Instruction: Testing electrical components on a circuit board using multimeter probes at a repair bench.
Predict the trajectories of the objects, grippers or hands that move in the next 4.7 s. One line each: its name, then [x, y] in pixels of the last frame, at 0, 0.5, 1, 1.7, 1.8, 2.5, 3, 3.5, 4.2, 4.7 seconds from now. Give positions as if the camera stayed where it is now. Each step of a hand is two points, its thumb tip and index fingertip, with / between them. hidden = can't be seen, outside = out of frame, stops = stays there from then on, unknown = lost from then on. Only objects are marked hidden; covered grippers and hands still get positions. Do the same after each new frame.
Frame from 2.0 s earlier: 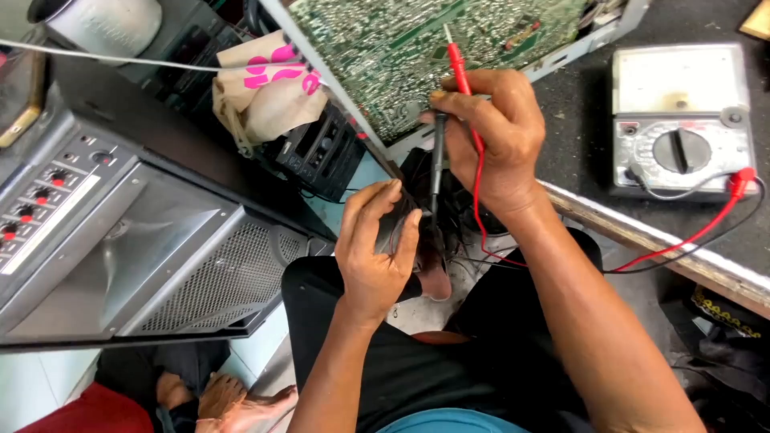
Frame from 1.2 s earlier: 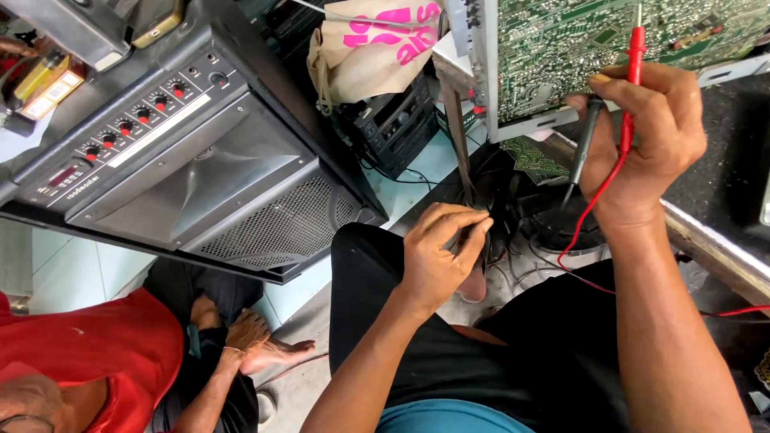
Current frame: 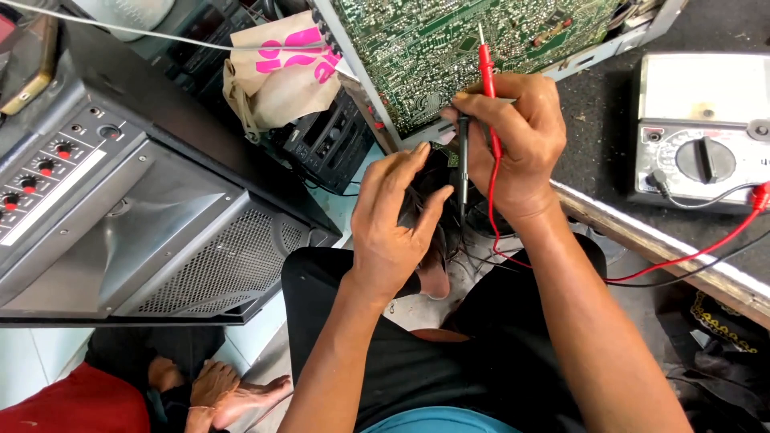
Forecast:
red multimeter probe: [490, 88] [451, 113] [474, 121] [487, 107] [486, 109] [474, 106] [471, 107] [459, 108] [453, 105] [454, 105]
black multimeter probe: [463, 160] [441, 184] [382, 171] [382, 158] [380, 153] [387, 137] stops
left hand: [445, 187]/[424, 150] [450, 173]/[445, 150] [393, 163]/[381, 137] [394, 150]/[385, 118] [389, 147]/[383, 112] [398, 124]/[392, 94] stops
right hand: [457, 101]/[463, 98] [440, 140]/[430, 126] [457, 123]/[447, 104] [472, 105]/[463, 89] [468, 106]/[461, 90] [454, 112]/[456, 90] [460, 112]/[451, 89] [450, 120]/[438, 89] stops

